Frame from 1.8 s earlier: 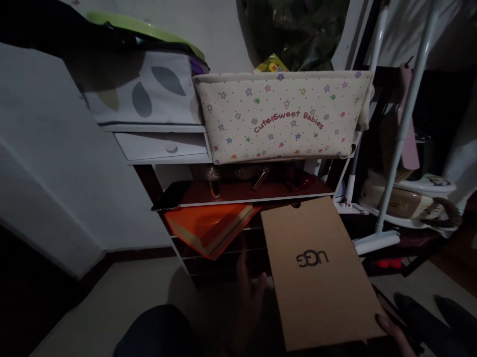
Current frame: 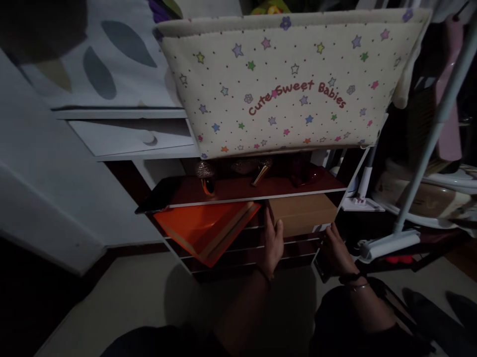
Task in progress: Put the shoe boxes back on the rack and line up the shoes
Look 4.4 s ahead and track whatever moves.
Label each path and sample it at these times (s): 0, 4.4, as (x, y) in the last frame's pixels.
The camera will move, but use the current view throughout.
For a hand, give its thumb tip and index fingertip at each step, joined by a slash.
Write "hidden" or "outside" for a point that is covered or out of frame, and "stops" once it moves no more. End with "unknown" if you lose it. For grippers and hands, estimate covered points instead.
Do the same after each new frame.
brown UGG shoe box: (301, 214) (290, 201)
left hand: (278, 219)/(267, 208) (212, 175)/(199, 166)
right hand: (327, 227)/(326, 220) (253, 169)/(260, 163)

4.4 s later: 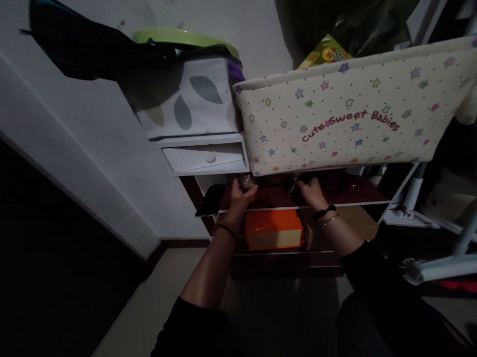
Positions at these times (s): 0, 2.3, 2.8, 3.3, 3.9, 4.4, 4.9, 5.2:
sparkly gold high-heeled shoe: (295, 182) (269, 187) stops
dark red shoe: (335, 185) (324, 181) (303, 180) (304, 182) (305, 181) (306, 181) (307, 185) (307, 185)
dark red shoe: (352, 186) (354, 183) (344, 179) (331, 181) (325, 180) (325, 179) (326, 184) (326, 184)
left hand: (256, 185)/(243, 176) (336, 178)/(318, 168) (317, 174)/(308, 177) (314, 189)/(300, 180) (316, 186)/(303, 176) (316, 186)/(302, 173) unknown
right hand: (292, 179)/(298, 173) (339, 180)/(345, 179) (330, 179)/(336, 170) (320, 189)/(328, 171) (313, 187)/(324, 173) (312, 187)/(325, 169) (320, 195)/(333, 183) (316, 228)/(317, 219)

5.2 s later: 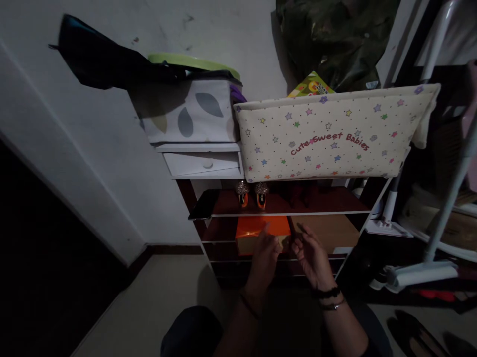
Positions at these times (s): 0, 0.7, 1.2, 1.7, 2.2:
left hand: (279, 237)/(269, 220) (264, 317)/(232, 251) (268, 306)/(239, 246) (266, 282)/(268, 262) (233, 263)/(222, 251)
right hand: (302, 232)/(303, 225) (328, 302)/(337, 247) (334, 291)/(340, 241) (302, 256)/(302, 232) (328, 200)/(335, 187)

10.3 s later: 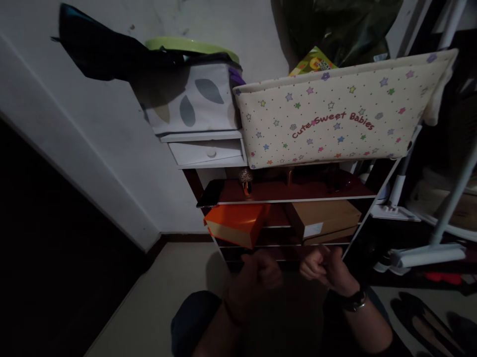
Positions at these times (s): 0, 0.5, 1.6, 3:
brown UGG shoe box: (323, 220) (323, 220) (317, 220) (361, 269)
left hand: (250, 254)/(258, 275) (242, 252)/(255, 278) (285, 227)/(292, 226) (308, 273)/(287, 248)
right hand: (334, 248)/(323, 272) (343, 252)/(328, 276) (340, 227)/(346, 213) (395, 350)/(460, 309)

